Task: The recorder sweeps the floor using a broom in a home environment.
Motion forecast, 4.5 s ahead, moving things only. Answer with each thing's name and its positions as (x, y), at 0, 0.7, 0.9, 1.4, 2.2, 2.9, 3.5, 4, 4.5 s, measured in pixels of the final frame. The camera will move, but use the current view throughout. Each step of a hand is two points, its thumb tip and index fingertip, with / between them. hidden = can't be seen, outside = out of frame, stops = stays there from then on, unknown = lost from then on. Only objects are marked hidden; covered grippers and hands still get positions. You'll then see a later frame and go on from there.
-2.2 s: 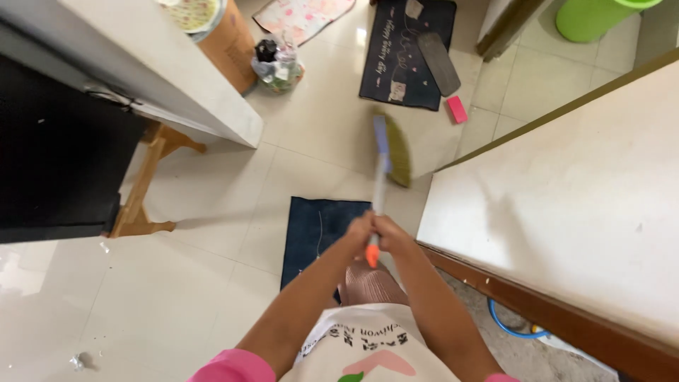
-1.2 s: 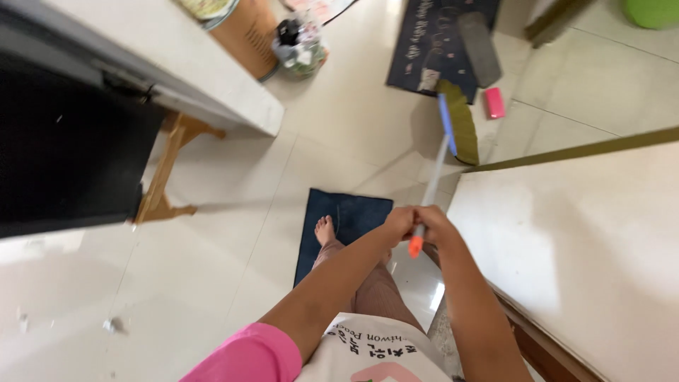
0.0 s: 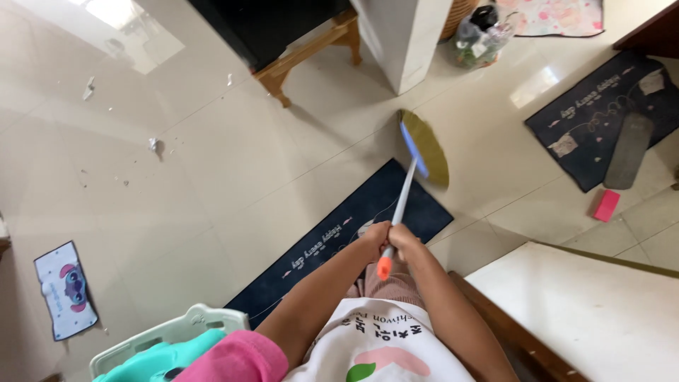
broom with white handle and blue head: (410, 180) (302, 177) (345, 212) (234, 195) (456, 160) (310, 107) (312, 101) (314, 93) (313, 213)
left hand: (391, 223)/(392, 232) (322, 237)/(327, 242) (332, 258)/(336, 268) (282, 230)/(287, 239) (433, 193)/(431, 200) (349, 140)/(354, 141) (340, 109)/(342, 111) (354, 92)/(354, 99) (356, 170)/(351, 189)
right hand: (386, 229)/(381, 234) (321, 237)/(318, 243) (332, 264)/(329, 265) (279, 234)/(283, 239) (423, 191)/(421, 196) (345, 140)/(344, 148) (345, 120)/(347, 119) (355, 101)/(361, 99) (364, 174)/(368, 167)

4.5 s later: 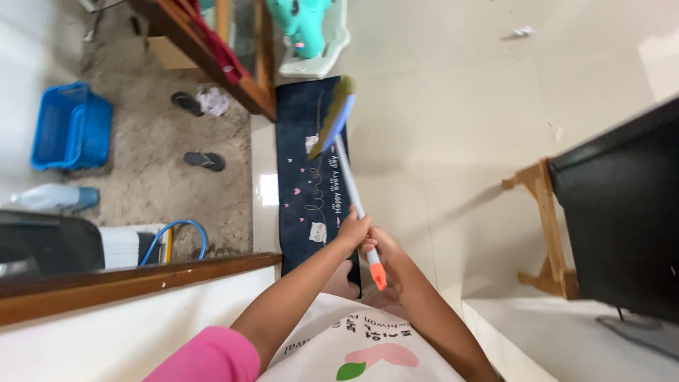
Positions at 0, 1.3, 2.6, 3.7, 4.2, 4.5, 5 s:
broom with white handle and blue head: (345, 164) (380, 75) outside outside outside outside outside
left hand: (366, 217)/(355, 207) (383, 117)/(389, 127) (440, 0)/(445, 14) outside outside outside outside
right hand: (361, 224)/(364, 230) (379, 126)/(378, 128) (438, 11)/(436, 15) outside outside outside outside

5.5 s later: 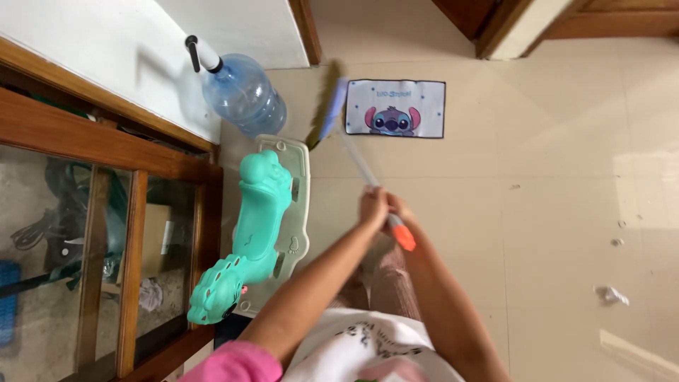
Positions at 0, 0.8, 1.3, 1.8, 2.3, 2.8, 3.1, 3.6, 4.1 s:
broom with white handle and blue head: (355, 157) (493, 181) (372, 152) (365, 133) (371, 90) (373, 93) (368, 90) (367, 92) (362, 100)
left hand: (381, 187)/(384, 195) (447, 199)/(453, 212) (392, 179)/(395, 186) (377, 159)/(383, 166) (382, 124)/(390, 134) (393, 113)/(400, 120) (386, 115)/(390, 118) (389, 109)/(394, 115) (383, 109)/(393, 120)
right hand: (378, 199)/(373, 197) (440, 204)/(436, 208) (397, 180)/(395, 187) (377, 161)/(377, 172) (387, 121)/(390, 131) (393, 112)/(397, 116) (385, 113)/(389, 117) (391, 107)/(393, 109) (391, 111)/(392, 115)

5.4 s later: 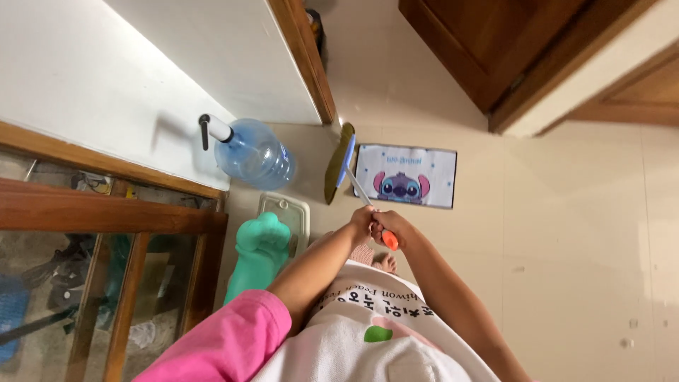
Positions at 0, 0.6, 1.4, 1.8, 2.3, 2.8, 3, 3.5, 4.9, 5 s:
broom with white handle and blue head: (356, 185) (342, 207) (426, 277) (326, 233) (335, 210) (363, 158) (383, 152) (387, 164) (382, 186) (382, 186)
left hand: (377, 207)/(379, 213) (348, 243)/(353, 250) (401, 322)/(412, 331) (331, 276)/(342, 279) (333, 248)/(343, 256) (350, 225)/(355, 223) (350, 209)/(360, 213) (335, 201)/(343, 205) (332, 211)/(332, 199) (331, 209)/(331, 198)
right hand: (372, 213)/(373, 220) (352, 246)/(349, 251) (400, 325)/(397, 330) (332, 281)/(332, 291) (332, 252)/(328, 263) (353, 234)/(350, 244) (363, 208)/(355, 211) (357, 220)/(368, 215) (339, 197)/(335, 195) (342, 197)/(339, 196)

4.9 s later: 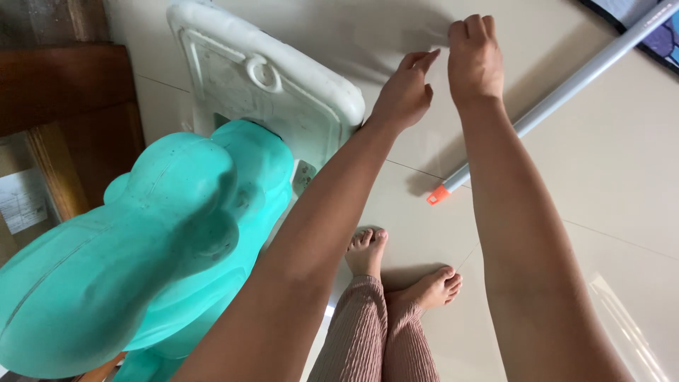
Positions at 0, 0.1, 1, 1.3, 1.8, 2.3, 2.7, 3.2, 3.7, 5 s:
broom with white handle and blue head: (621, 45) (621, 45) (621, 45) (621, 45) (584, 74) (581, 104) (580, 109) (578, 110) (576, 111) outside
small thin stick: hidden hidden (466, 61) (532, 123) (631, 215) (601, 232) hidden hidden hidden hidden
left hand: (425, 89)/(436, 50) (424, 81)/(433, 41) (448, 81)/(448, 45) (472, 105)/(475, 74) (479, 186)/(482, 157) (489, 209)/(486, 195) (492, 215)/(486, 198) (491, 210)/(489, 195) (491, 207)/(488, 194) (539, 232)/(542, 224)
right hand: (460, 45)/(452, 34) (466, 41)/(459, 38) (468, 65)/(466, 60) (513, 77)/(511, 73) (628, 220)/(650, 209) (588, 225)/(601, 226) (607, 228)/(581, 231) (562, 194)/(549, 194) (553, 200)/(548, 195) (569, 224)/(569, 228)

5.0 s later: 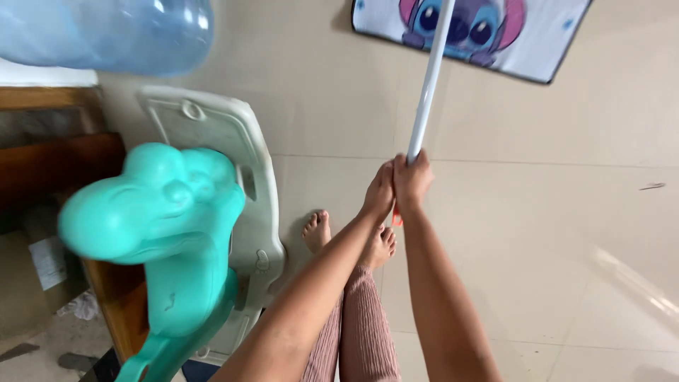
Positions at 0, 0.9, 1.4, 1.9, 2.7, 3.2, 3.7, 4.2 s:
broom with white handle and blue head: (439, 45) (355, 270) (329, 372) outside outside outside outside outside
teal rocking horse with white base: (191, 239) (191, 239) (191, 239) (191, 239) (205, 236) (247, 294) (279, 339) (280, 342)
left hand: (388, 165)/(397, 163) (367, 344)/(369, 319) outside/(360, 362) outside outside outside outside outside
right hand: (403, 154)/(409, 159) (367, 339)/(363, 330) (369, 355)/(356, 364) outside outside outside outside outside

